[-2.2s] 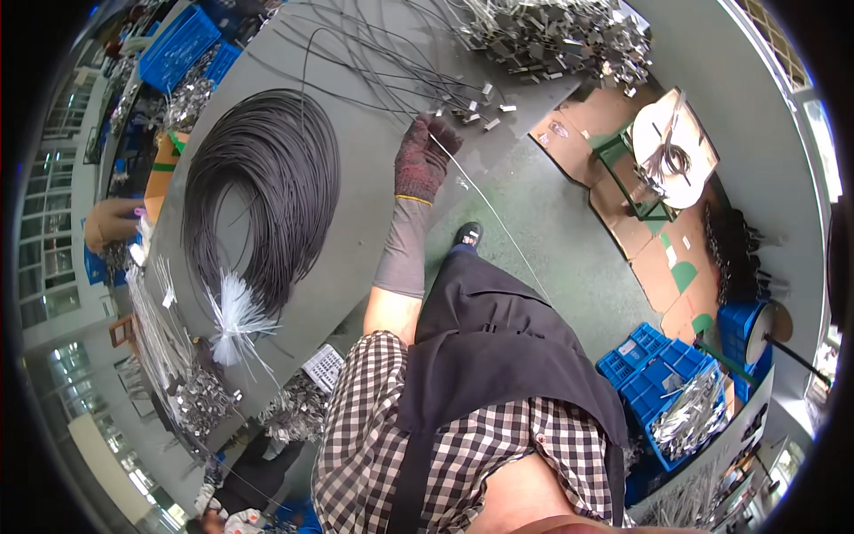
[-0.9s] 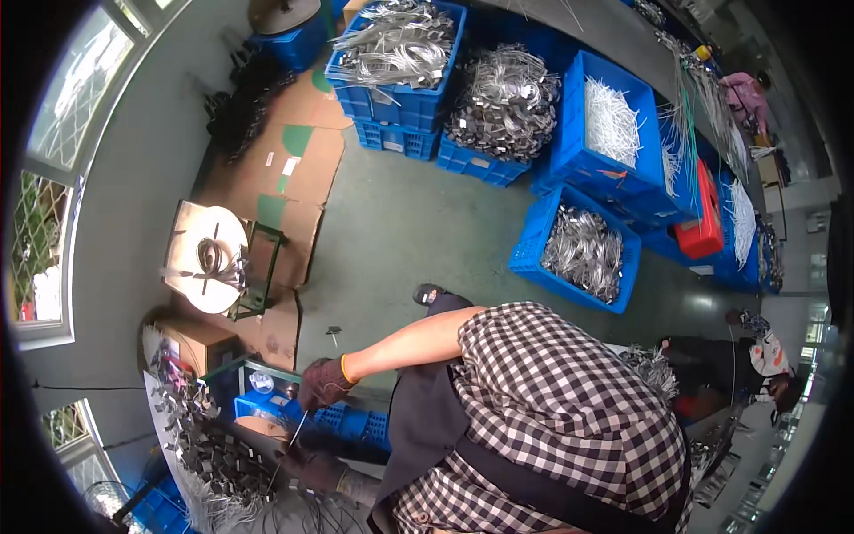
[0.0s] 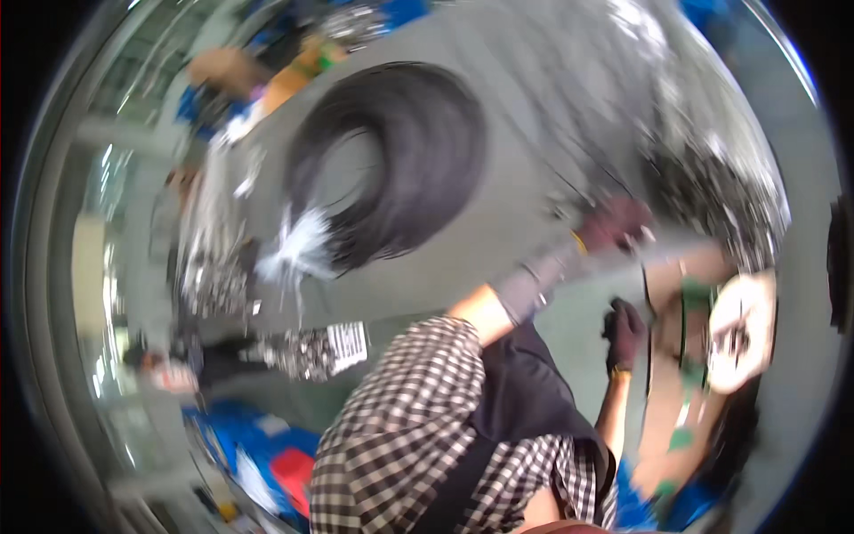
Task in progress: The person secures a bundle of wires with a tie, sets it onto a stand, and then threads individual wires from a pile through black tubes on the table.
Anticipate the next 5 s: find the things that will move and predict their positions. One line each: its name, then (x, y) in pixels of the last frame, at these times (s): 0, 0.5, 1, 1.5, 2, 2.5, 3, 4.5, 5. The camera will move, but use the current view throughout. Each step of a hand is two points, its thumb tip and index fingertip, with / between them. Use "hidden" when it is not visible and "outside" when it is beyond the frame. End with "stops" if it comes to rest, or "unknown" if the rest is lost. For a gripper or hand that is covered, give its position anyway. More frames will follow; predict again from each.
thin silver wire with metal end clip: (638, 274) (651, 217) hidden hidden hidden hidden hidden hidden hidden
left hand: (644, 228)/(644, 224) (646, 227)/(646, 226) (569, 195)/(574, 193) (553, 188)/(554, 180) (568, 190)/(580, 179) (601, 201)/(608, 192) (601, 193)/(607, 185) (603, 193)/(620, 186) (629, 181)/(627, 177)
right hand: (618, 306)/(612, 302) (658, 235)/(641, 224) (619, 220)/(624, 210) (613, 263)/(615, 256) (615, 258)/(618, 255) stops

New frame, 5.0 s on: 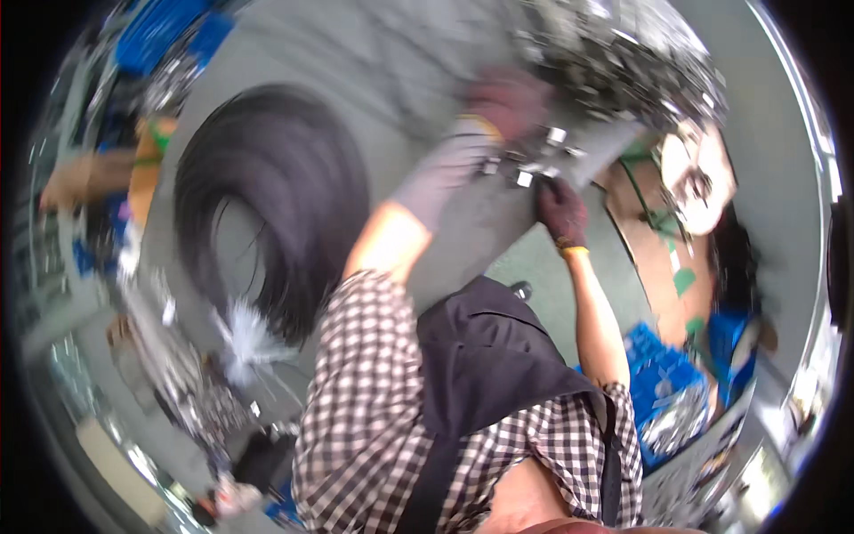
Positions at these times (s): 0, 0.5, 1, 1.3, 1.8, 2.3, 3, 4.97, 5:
small bunch of black tubes: hidden hidden (351, 148) (419, 67) (402, 35) (411, 30) (468, 97) (548, 37) (547, 36)
thin silver wire with metal end clip: hidden hidden hidden hidden hidden hidden (660, 92) (601, 247) (599, 246)
left hand: (522, 102)/(517, 97) (353, 158)/(348, 162) (347, 143)/(349, 138) (437, 84)/(447, 80) (455, 79)/(463, 71) (499, 117)/(510, 114) (516, 243)/(523, 244) (630, 173)/(635, 174) (627, 166)/(633, 167)
right hand: (543, 186)/(545, 182) (582, 204)/(576, 199) (640, 133)/(641, 123) (669, 68)/(679, 53) (476, 205)/(470, 200) (510, 201)/(503, 209) (650, 105)/(656, 89) (574, 383)/(571, 378) (573, 383)/(571, 378)

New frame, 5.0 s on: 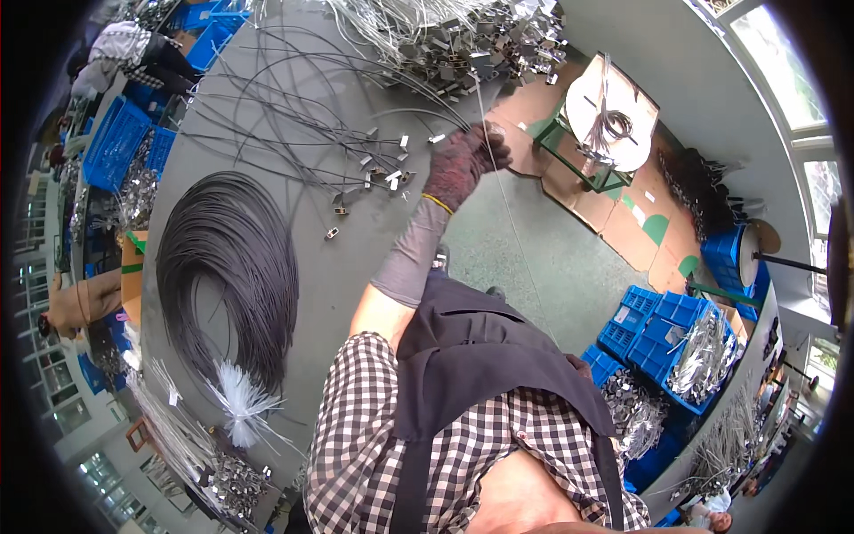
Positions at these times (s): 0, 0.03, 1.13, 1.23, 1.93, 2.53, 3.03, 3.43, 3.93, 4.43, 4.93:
small bunch of black tubes: (354, 64) (351, 63) (305, 96) (336, 109) (259, 80) (292, 79) (308, 81) (358, 95) (396, 73) (324, 56) (289, 68)
thin silver wire with metal end clip: (508, 214) (506, 213) (480, 223) (488, 227) (413, 171) hidden hidden hidden hidden hidden hidden
thin silver wire with metal end clip: hidden hidden hidden hidden hidden (482, 66) (506, 104) (534, 142) (529, 187) (497, 213) (483, 208)
left hand: (476, 129)/(487, 128) (468, 124)/(479, 123) (426, 167)/(437, 163) (454, 184)/(464, 182) (355, 115)/(363, 116) (388, 148)/(391, 157) (400, 154)/(408, 166) (464, 179)/(472, 176) (521, 143)/(527, 142) (434, 93)/(447, 86) (400, 92)/(408, 79)
right hand: (562, 361)/(559, 358) (563, 362)/(559, 358) (555, 307)/(552, 309) (531, 275)/(527, 276) (494, 247)/(489, 242) (464, 78)/(488, 56) (513, 180)/(525, 163) (544, 249)/(538, 246) (564, 327)/(558, 324) (566, 354)/(562, 352) (573, 351)/(569, 349)

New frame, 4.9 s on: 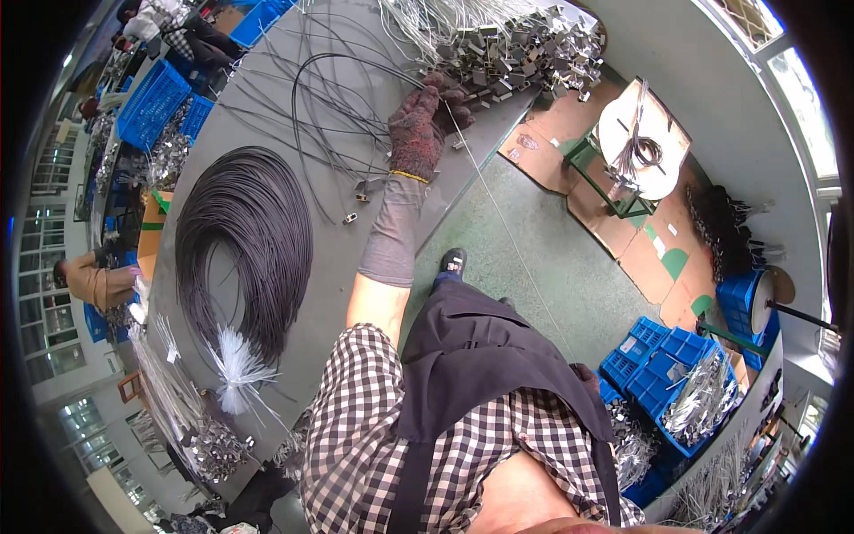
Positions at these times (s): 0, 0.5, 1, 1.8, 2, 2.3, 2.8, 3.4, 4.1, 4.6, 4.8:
small bunch of black tubes: (327, 56) (371, 63) (385, 76) (340, 88) (333, 100) (337, 98) (334, 83) (350, 84) (422, 92) (327, 66) (304, 80)
thin silver wire with metal end clip: (500, 214) (486, 233) (472, 162) (436, 153) (428, 136) (429, 148) hidden hidden hidden hidden hidden
thin silver wire with metal end clip: hidden hidden hidden hidden hidden hidden hidden (550, 135) (539, 203) (507, 213) (497, 220)
left hand: (429, 90)/(438, 79) (439, 131)/(450, 129) (479, 166)/(487, 168) (422, 141)/(424, 139) (414, 130)/(421, 127) (423, 137)/(431, 131) (409, 144)/(412, 148) (433, 154)/(438, 158) (534, 154)/(540, 156) (429, 91)/(438, 83) (404, 100)/(412, 91)
right hand: (573, 372)/(569, 369) (568, 360)/(567, 359) (501, 210)/(494, 209) (454, 147)/(458, 143) (445, 107)/(454, 112) (441, 127)/(441, 134) (472, 82)/(493, 71) (524, 237)/(546, 216) (550, 361)/(546, 357) (554, 374)/(553, 369) (563, 367)/(559, 362)

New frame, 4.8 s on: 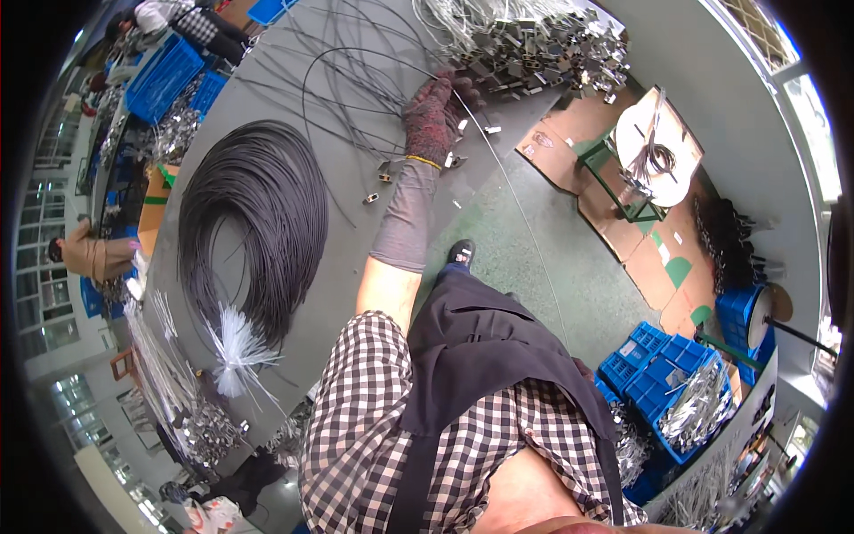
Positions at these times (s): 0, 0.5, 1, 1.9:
small bunch of black tubes: (340, 49) (460, 74) (385, 44) (373, 50)
thin silver wire with metal end clip: (520, 211) (537, 209) (496, 197) (447, 99)
left hand: (442, 81)/(450, 74) (521, 172)/(527, 170) (455, 104)/(460, 107) (444, 94)/(447, 93)
right hand: (568, 365)/(565, 359) (553, 255)/(547, 250) (544, 274)/(536, 269) (495, 59)/(505, 60)

